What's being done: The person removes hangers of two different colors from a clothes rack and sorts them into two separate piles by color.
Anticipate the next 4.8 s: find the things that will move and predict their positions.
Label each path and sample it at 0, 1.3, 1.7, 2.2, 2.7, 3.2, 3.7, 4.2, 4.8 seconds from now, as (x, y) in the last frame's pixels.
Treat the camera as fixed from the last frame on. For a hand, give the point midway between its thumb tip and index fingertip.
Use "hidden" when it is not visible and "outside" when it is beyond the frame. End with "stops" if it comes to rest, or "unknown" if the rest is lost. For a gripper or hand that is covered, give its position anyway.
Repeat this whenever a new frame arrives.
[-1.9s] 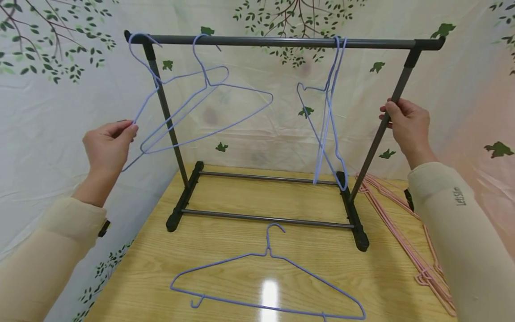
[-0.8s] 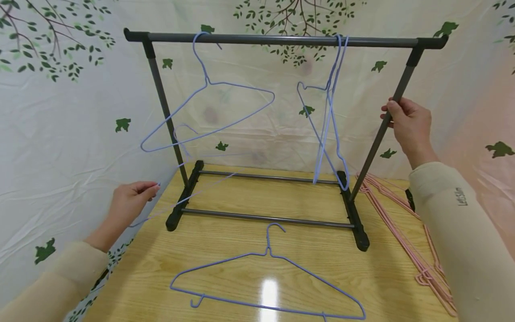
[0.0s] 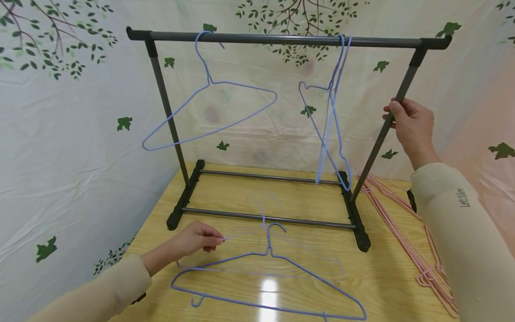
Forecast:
blue wire hanger: (262, 250) (269, 277) stops
blue wire hanger: (210, 107) (210, 107) (210, 107) (210, 107) (208, 99) (219, 122) (240, 190) (259, 227) (265, 262)
left hand: (223, 240) (233, 242) (211, 167) (166, 114) (164, 111) (170, 132) (191, 187) (211, 217) (220, 245)

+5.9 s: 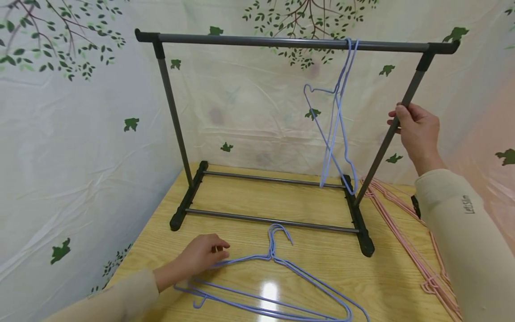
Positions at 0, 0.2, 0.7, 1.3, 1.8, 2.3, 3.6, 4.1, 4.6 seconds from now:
blue hanger with notched shoulders: (332, 123) (332, 123) (332, 123) (332, 123) (335, 125) (324, 126) (277, 99) (260, 89) (234, 93)
blue wire hanger: (332, 132) (332, 132) (332, 132) (339, 130) (339, 127) (325, 126) (302, 122) (279, 115) (263, 119)
left hand: (230, 250) (236, 235) (285, 167) (351, 144) (357, 140) (332, 142) (268, 117) (248, 112) (227, 118)

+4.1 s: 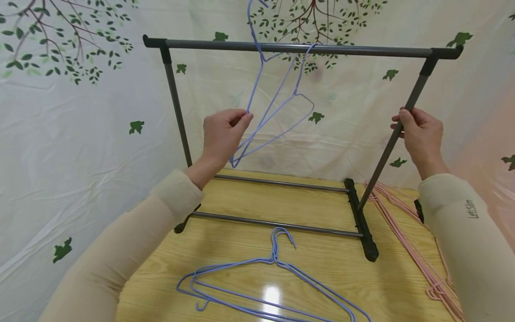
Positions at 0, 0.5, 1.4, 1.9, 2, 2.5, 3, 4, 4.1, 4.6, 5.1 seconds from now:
blue hanger with notched shoulders: (264, 93) (239, 97) (218, 107) (231, 134) (236, 138) (239, 149) (243, 132) (240, 172) (238, 173) (223, 176) (218, 170)
blue wire hanger: (283, 119) (267, 123) (246, 121) (252, 121) (257, 121) (264, 115) (263, 116) (268, 120) (269, 118) (276, 116) (280, 119)
left hand: (253, 116) (232, 121) (216, 134) (223, 148) (225, 153) (228, 164) (229, 143) (230, 180) (229, 179) (227, 173) (230, 163)

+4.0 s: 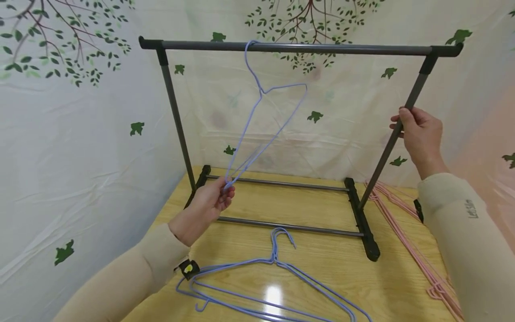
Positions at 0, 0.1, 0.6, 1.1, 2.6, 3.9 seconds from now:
blue hanger with notched shoulders: (240, 172) (237, 173) (222, 176) (216, 170) (149, 185) (184, 219)
blue wire hanger: (266, 119) (268, 117) (275, 115) (277, 118) (248, 123) (248, 123)
left hand: (230, 180) (228, 179) (226, 172) (229, 163) (192, 146) (192, 243)

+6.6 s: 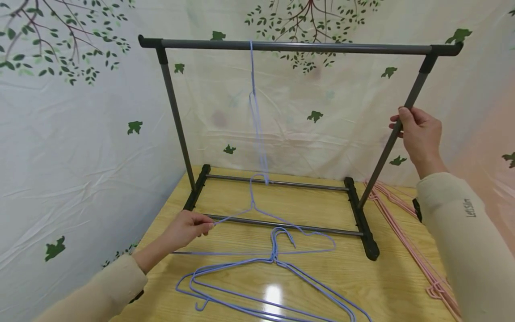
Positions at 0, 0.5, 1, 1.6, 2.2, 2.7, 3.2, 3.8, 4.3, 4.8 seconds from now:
blue hanger with notched shoulders: (254, 233) (278, 270) (276, 285) stops
blue wire hanger: (257, 130) (257, 130) (257, 130) (257, 130) (257, 130) (250, 126) (252, 112) (270, 128) (275, 214) (275, 276)
left hand: (215, 225) (240, 253) (239, 267) (239, 215) (261, 124) (250, 121) (239, 117) (233, 136) (240, 202) (245, 254)

